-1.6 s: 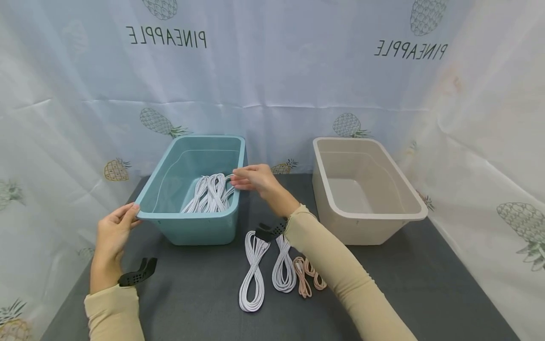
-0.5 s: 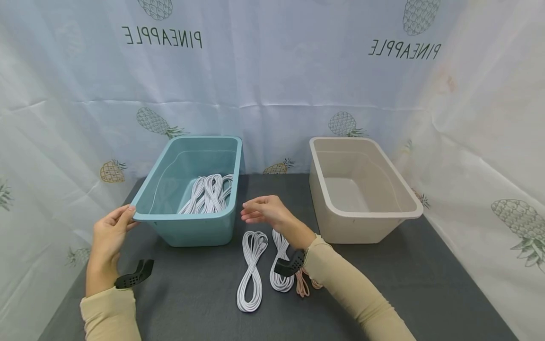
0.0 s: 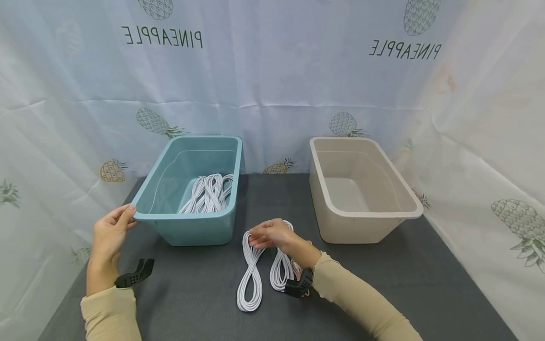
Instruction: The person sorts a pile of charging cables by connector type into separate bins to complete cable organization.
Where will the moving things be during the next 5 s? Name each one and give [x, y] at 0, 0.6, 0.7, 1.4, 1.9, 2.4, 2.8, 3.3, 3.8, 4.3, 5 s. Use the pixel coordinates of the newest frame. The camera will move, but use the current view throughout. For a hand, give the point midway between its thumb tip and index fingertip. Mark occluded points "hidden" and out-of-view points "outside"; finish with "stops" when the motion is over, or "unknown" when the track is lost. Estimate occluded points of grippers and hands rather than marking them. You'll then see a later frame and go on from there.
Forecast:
coiled white cable: [252, 269] [252, 269] [252, 269] [251, 269] [251, 268] [257, 263] [261, 253] [264, 243] [261, 217] [246, 194] [216, 177]
right hand: [248, 235] [254, 257] [254, 260] [250, 268] [250, 269] [258, 262] [264, 251] [265, 241] [263, 213] [246, 189] [216, 170]

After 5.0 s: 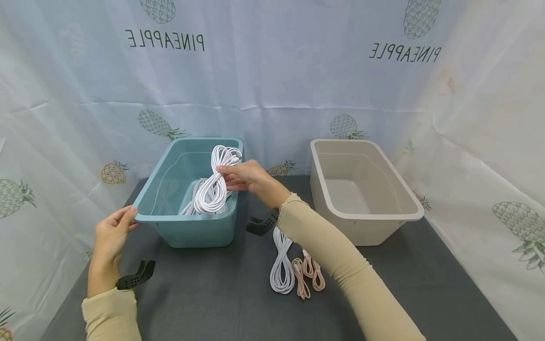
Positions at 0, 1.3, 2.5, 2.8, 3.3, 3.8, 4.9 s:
coiled white cable: [217, 178] [201, 194] stops
right hand: [217, 172] [213, 171] [239, 197] [246, 209] [256, 229] [272, 243] [283, 251]

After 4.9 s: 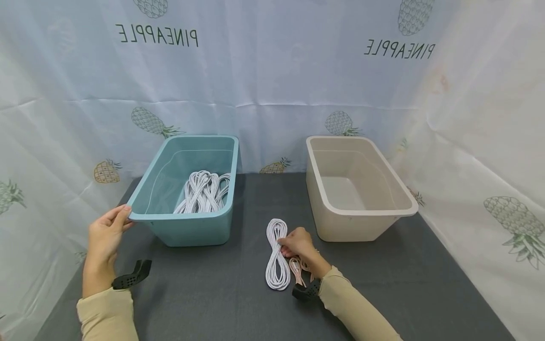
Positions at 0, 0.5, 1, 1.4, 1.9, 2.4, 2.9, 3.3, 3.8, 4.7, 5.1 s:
coiled white cable: [277, 253] [273, 253] [270, 248] [266, 242] [263, 233] [256, 215] [244, 195] [235, 185] [224, 174] [208, 193] [208, 193]
right hand: [279, 248] [274, 245] [273, 242] [269, 234] [266, 223] [260, 203] [249, 183] [239, 173] [228, 162] stops

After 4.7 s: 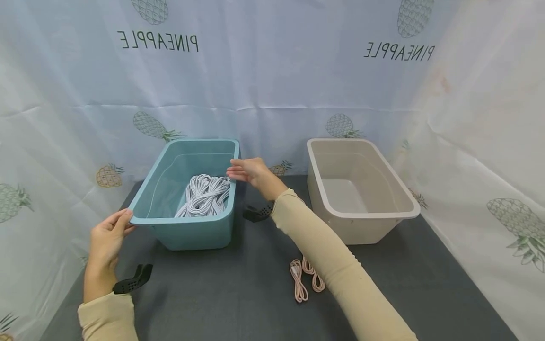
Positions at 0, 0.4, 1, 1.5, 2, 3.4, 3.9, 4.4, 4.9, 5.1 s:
small coiled pink cable: [299, 280] [299, 280] [299, 280] [299, 280] [299, 280] [299, 280] [298, 281] [296, 280] [293, 274] [293, 265]
left hand: [129, 209] [128, 209] [125, 212] [136, 236] [193, 262] [290, 274] [293, 277] [291, 275] [289, 265] [289, 259]
right hand: [230, 162] [231, 166] [262, 174] [315, 174] [392, 181] [414, 208] [413, 208] [411, 209] stops

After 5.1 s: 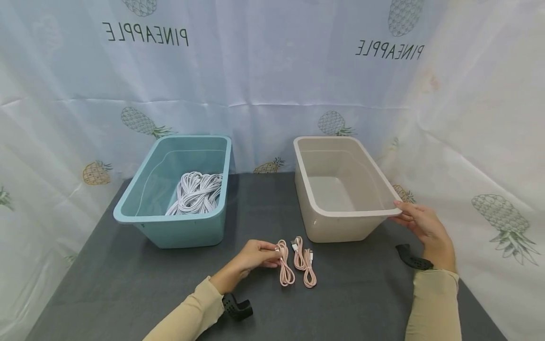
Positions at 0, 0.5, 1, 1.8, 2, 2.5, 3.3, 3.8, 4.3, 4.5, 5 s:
small coiled pink cable: [284, 262] [293, 228] [314, 191] [317, 186] stops
left hand: [281, 256] [288, 221] [309, 182] [307, 158] [306, 164] [302, 186] [294, 232] [297, 261] [301, 265] [300, 266] [295, 263]

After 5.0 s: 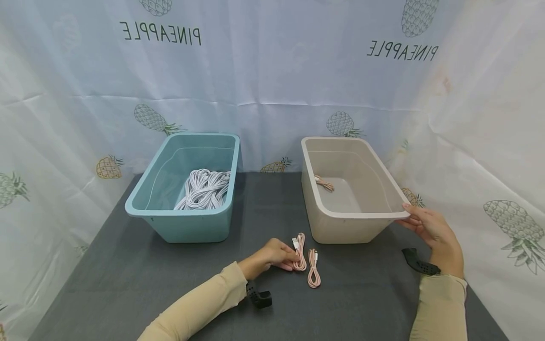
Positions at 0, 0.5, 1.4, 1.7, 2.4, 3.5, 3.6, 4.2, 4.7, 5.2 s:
small coiled pink cable: [300, 252] [300, 245] [298, 208] [303, 194] [315, 173] [343, 186] stops
left hand: [300, 263] [300, 256] [299, 217] [303, 203] [317, 178] [317, 169] [316, 171] [313, 202] [310, 223] [311, 249]

